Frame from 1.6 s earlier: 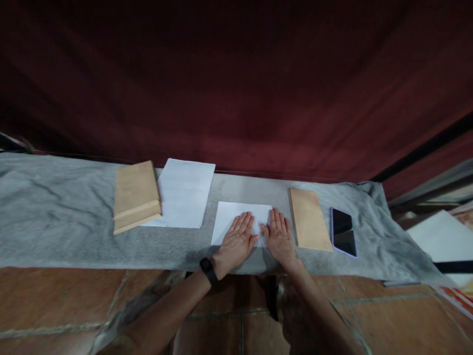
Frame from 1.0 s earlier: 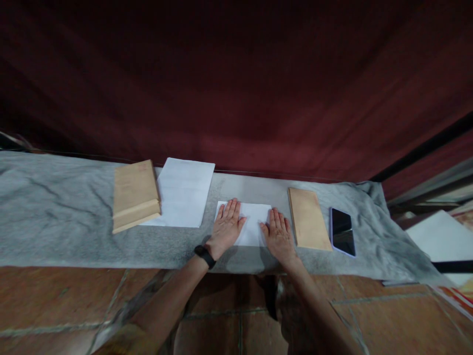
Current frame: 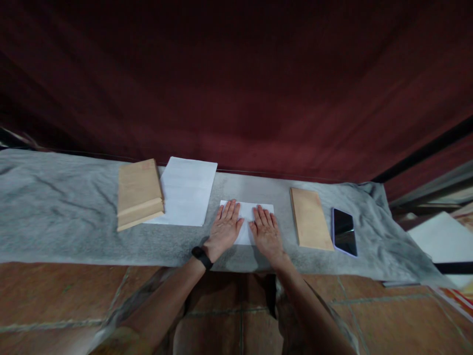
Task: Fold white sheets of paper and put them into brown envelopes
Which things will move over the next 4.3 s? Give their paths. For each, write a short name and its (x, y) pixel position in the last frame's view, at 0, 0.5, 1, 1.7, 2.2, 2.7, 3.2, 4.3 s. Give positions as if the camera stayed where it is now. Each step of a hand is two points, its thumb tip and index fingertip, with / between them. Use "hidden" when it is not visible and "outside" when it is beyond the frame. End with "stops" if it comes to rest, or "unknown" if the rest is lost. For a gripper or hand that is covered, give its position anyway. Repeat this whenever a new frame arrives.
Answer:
left hand: (241, 220)/(239, 205) (237, 221)/(232, 206) (239, 222)/(232, 207) (249, 224)/(248, 209) (242, 223)/(239, 208) (235, 219)/(228, 206) (251, 225)/(249, 212) (247, 224)/(249, 210)
right hand: (252, 224)/(255, 210) (257, 225)/(261, 210) (264, 226)/(269, 211) (253, 225)/(253, 210) (254, 225)/(257, 210) (260, 226)/(265, 211) (258, 222)/(261, 209) (250, 220)/(250, 208)

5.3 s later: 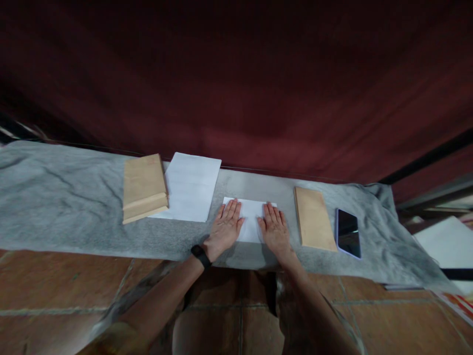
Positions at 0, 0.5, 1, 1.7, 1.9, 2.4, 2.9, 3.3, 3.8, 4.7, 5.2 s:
folded white paper sheet: (250, 221) (250, 221) (250, 221) (250, 221) (250, 221) (251, 217) (249, 192) (254, 204) (253, 217) (250, 223) (250, 221)
right hand: (261, 220)/(266, 206) (269, 222)/(275, 208) (279, 219)/(278, 215) (277, 217)/(277, 217) (278, 215)/(279, 212) (275, 213)/(275, 213) (274, 211)/(271, 209) (271, 215)/(271, 212) (272, 219)/(272, 217) (274, 220)/(274, 213) (252, 218)/(251, 208)

